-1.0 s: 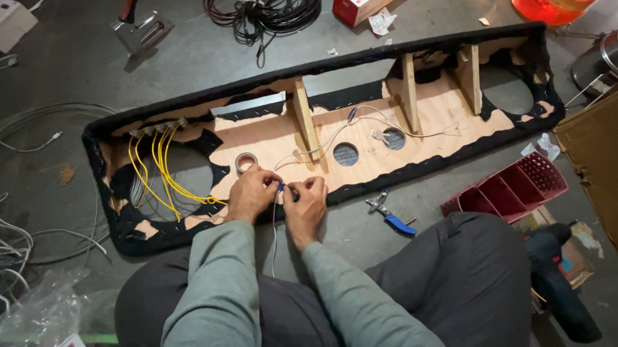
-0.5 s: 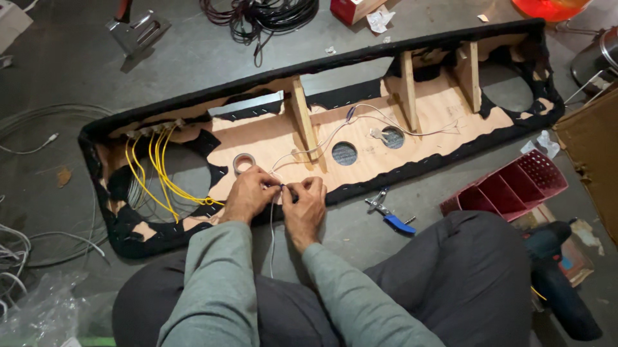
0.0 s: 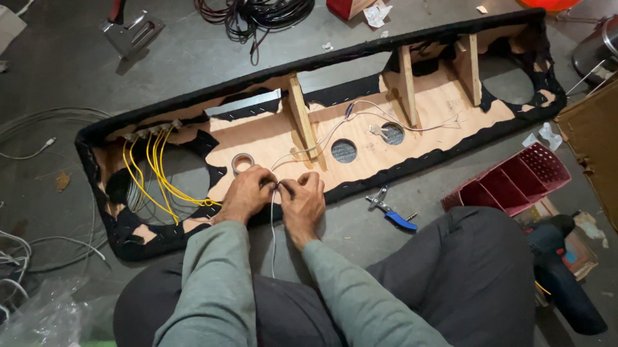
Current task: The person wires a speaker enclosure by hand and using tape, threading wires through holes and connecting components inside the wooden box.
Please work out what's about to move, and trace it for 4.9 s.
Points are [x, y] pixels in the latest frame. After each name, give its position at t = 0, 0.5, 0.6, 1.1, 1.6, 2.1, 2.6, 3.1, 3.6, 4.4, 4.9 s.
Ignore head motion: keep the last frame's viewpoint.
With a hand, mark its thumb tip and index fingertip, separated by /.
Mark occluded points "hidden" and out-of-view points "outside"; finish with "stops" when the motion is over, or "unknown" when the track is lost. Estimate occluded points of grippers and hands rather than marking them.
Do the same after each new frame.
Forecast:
thin grey-white speaker wire: [273, 200] [274, 205] [275, 204] [274, 166] [273, 170] [276, 195] [277, 201] stops
strip of blue tape: hidden hidden hidden [283, 177] [280, 175] [275, 175] [271, 175] [274, 175] [269, 179] [272, 178] [286, 179]
left hand: [274, 184]/[274, 180] [275, 186]/[275, 181] [278, 189]/[275, 182] [275, 181]/[271, 182] [271, 182]/[268, 179] [273, 184]/[269, 173] [275, 186]/[260, 172] [271, 178]/[267, 175] [263, 181]/[252, 175] [275, 184]/[263, 181] [275, 186]/[270, 180]
right hand: [280, 187]/[283, 184] [279, 185]/[282, 181] [281, 184]/[283, 180] [293, 179]/[301, 169] [274, 185]/[276, 178] [278, 184]/[278, 179] [278, 183]/[280, 179] [279, 183]/[282, 180] [279, 181]/[282, 181] [277, 186]/[279, 181] [277, 180]/[280, 178]

